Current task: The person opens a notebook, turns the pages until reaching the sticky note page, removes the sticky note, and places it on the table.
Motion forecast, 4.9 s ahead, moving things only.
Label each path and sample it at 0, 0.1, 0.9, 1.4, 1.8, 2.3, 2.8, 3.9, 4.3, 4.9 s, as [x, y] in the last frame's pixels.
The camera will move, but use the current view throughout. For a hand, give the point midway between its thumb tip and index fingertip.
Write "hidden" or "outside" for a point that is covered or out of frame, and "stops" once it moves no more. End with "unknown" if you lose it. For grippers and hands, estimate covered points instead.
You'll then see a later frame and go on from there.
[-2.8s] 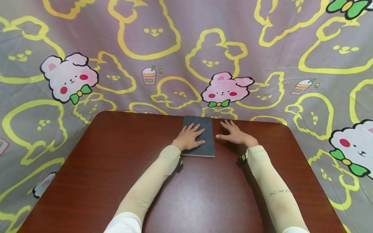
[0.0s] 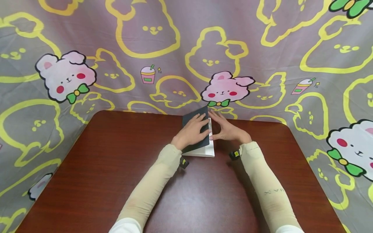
dark gray notebook with white pages: [198, 135] [198, 135] [196, 135] [194, 135] [191, 135] [183, 135] stops
left hand: [210, 126] [210, 124] [200, 119] [189, 116] [175, 115] [155, 123] [160, 135] [178, 135] stops
right hand: [209, 125] [207, 124] [204, 133] [205, 138] stops

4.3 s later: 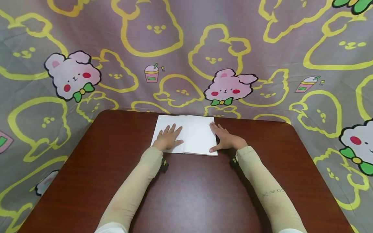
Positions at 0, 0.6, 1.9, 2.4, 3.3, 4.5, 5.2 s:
left hand: [182, 133] [183, 135] [198, 147] [197, 148] [190, 150] [183, 141] [173, 132]

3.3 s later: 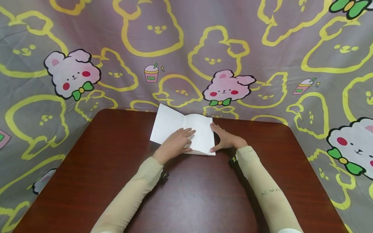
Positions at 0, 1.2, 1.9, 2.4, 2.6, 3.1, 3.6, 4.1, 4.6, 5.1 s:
left hand: [188, 150] [181, 141] [172, 131] [157, 136] [152, 141] [150, 145] [151, 143] [172, 131] [181, 132] unknown

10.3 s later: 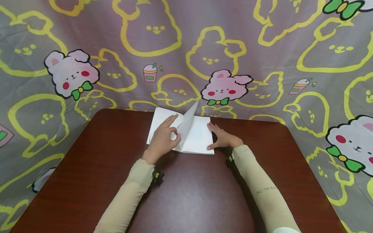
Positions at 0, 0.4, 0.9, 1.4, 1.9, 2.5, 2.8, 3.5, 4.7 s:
left hand: [176, 136] [171, 129] [160, 133] [154, 138] [150, 146] [146, 151] [147, 151] [159, 138] [178, 133]

